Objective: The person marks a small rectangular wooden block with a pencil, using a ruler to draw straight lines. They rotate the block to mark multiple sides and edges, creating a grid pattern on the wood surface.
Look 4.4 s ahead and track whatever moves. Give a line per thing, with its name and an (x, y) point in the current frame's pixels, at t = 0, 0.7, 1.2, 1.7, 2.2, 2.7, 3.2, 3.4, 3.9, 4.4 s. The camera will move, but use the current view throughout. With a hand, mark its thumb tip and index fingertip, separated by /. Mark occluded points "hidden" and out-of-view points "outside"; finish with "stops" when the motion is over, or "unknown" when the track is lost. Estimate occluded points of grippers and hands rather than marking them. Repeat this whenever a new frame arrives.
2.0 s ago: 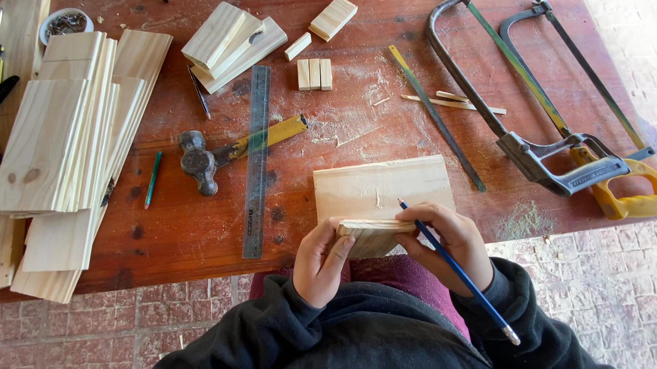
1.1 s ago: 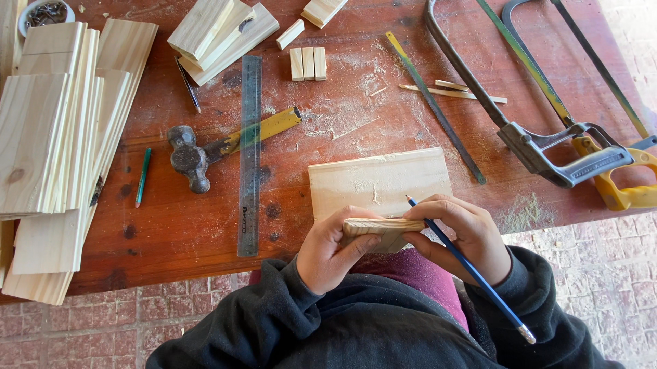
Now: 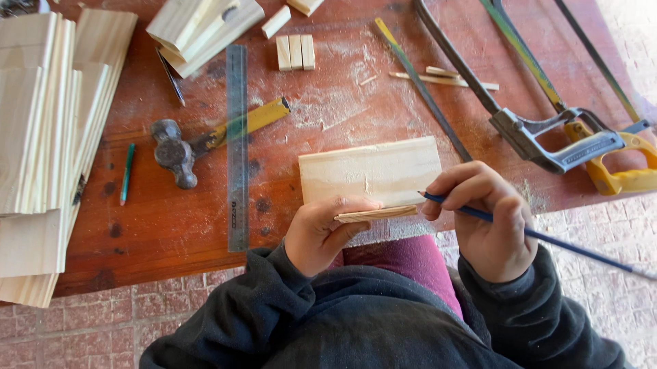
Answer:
long blue pencil: (536, 235) (482, 215) (478, 216) (506, 244) (505, 250) (507, 213) (475, 224) (467, 224) stops
left hand: (368, 225)/(375, 211) (360, 221)/(374, 210) (370, 226)/(374, 205) (374, 228)/(390, 214) (377, 224)/(389, 214) (381, 220)/(388, 206) stops
right hand: (523, 204)/(440, 210) (453, 201)/(452, 221) (434, 213)/(414, 212) (424, 213)/(415, 222) (434, 221)/(413, 218) (431, 202)/(434, 219) (416, 205)/(418, 217) (417, 206)/(419, 220) (417, 209)/(421, 224) (419, 202)/(422, 220)

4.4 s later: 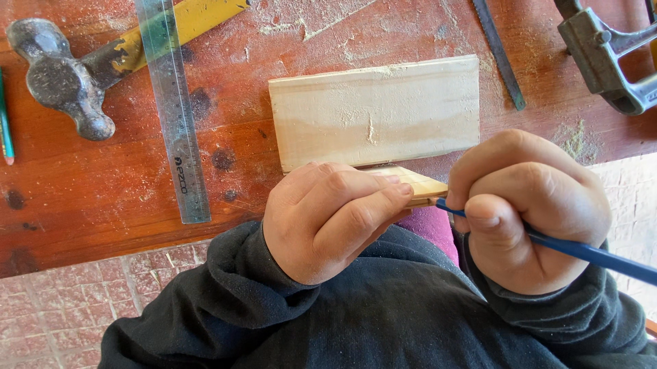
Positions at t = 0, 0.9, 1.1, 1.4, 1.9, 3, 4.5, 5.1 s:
small pencil-marked wooden block: (400, 188) (398, 189) (395, 185) (394, 186) (397, 188) (393, 190) (388, 195) (390, 188)
long blue pencil: (560, 245) (559, 243) (555, 246) (551, 245) (569, 258) (561, 258) (554, 255) (551, 258)
left hand: (396, 210)/(405, 190) (399, 214)/(406, 197) (399, 219)/(408, 201) (400, 221)/(409, 203) (393, 227)/(407, 215) (396, 229)/(407, 217) (403, 239)/(409, 239) (407, 225)/(410, 217)
right hand: (482, 201)/(467, 214) (498, 203)/(474, 221) (490, 208)/(470, 220) (495, 205)/(473, 220) (480, 227)/(469, 235) (486, 222)/(474, 231) (496, 236)/(479, 252) (496, 238)/(481, 242)

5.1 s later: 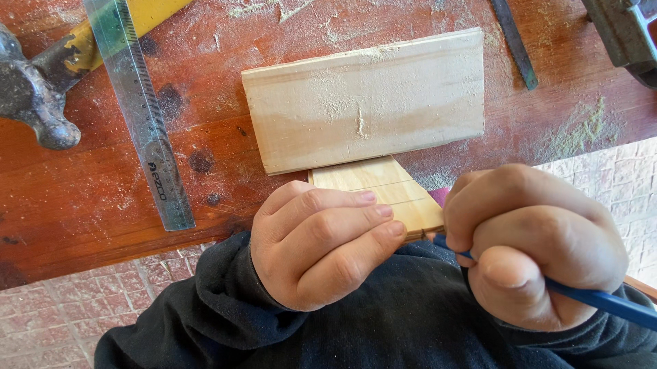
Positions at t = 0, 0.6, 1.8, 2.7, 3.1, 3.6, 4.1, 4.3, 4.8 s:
small pencil-marked wooden block: (376, 197) (376, 206) (372, 200) (374, 203) (375, 206) (377, 208) (377, 209) (377, 210) (370, 213)
long blue pencil: (563, 289) (555, 283) (517, 253) (514, 270) (518, 277) (527, 268) (526, 274) (527, 276) (527, 286)
left hand: (397, 238)/(398, 231) (391, 230)/(368, 191) (366, 217)/(381, 193) (364, 220)/(380, 200) (367, 226)/(382, 205) (363, 230)/(382, 215) (362, 248)/(389, 227) (360, 246)/(390, 228) (358, 263)/(388, 236)
right hand: (495, 267)/(480, 260) (468, 278)/(475, 243) (443, 234)/(457, 231) (436, 255)/(446, 247) (432, 234)/(445, 240) (444, 250)/(456, 243) (438, 256)/(449, 257) (436, 252)/(450, 256) (436, 273)/(450, 280)

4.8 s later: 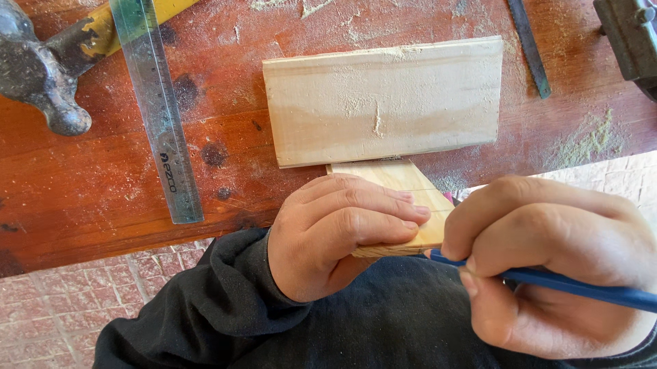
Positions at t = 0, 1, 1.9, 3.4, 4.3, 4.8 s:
small pencil-marked wooden block: (394, 207) (396, 206) (400, 213) (368, 184) (370, 192) (373, 198)
long blue pencil: (556, 282) (563, 283) outside (619, 263) (565, 266) (561, 273)
left hand: (383, 255)/(410, 230) (387, 244)/(407, 223) (397, 219)/(409, 194) (370, 199)/(387, 173) (365, 207)/(389, 180) (363, 211)/(387, 186)
right hand: (462, 267)/(474, 275) (459, 249)/(473, 258) (470, 231)/(491, 242) (398, 220)/(443, 248) (402, 225)/(441, 249) (405, 228)/(441, 257)

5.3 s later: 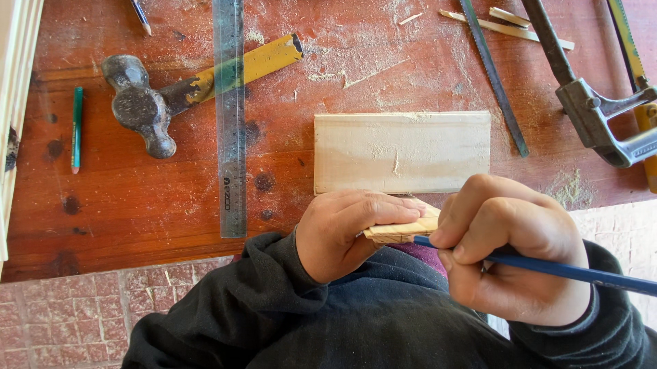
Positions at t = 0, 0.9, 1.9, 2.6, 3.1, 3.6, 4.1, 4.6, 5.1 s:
long blue pencil: (539, 266) (535, 275) (532, 283) (536, 286) (513, 293) (489, 256) (483, 256) stops
right hand: (437, 245)/(467, 264) (433, 255)/(466, 270) (432, 260)/(461, 273) (435, 267)/(463, 280) (415, 267)/(440, 280) (412, 250)/(436, 252) stops

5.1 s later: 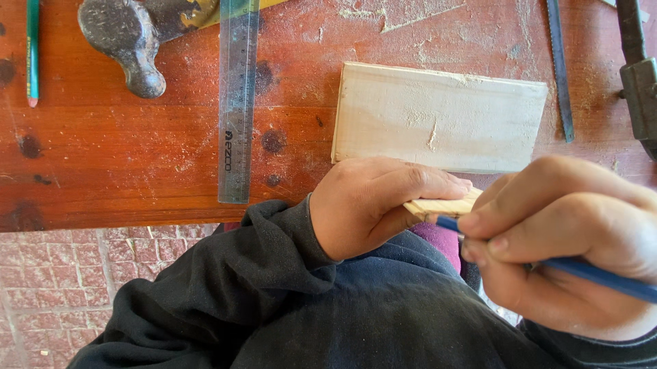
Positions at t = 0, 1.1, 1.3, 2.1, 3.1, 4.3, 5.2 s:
small pencil-marked wooden block: (443, 203) (442, 209) (443, 209) (441, 212) (442, 213) (432, 218) (425, 219)
long blue pencil: (563, 263) (564, 264) (566, 266) (563, 274) (559, 292) (549, 297) (516, 298)
left hand: (433, 213)/(461, 192) (435, 217)/(464, 198) (431, 215)/(461, 197) (431, 219)/(461, 204) (432, 220)/(458, 209) (419, 238)/(449, 225) (411, 242)/(448, 231)
right hand: (464, 238)/(497, 248) (468, 243)/(500, 251) (467, 246)/(502, 250) (471, 263)/(499, 264) (476, 284)/(494, 281) (478, 291)/(503, 295) (445, 276)/(476, 296)

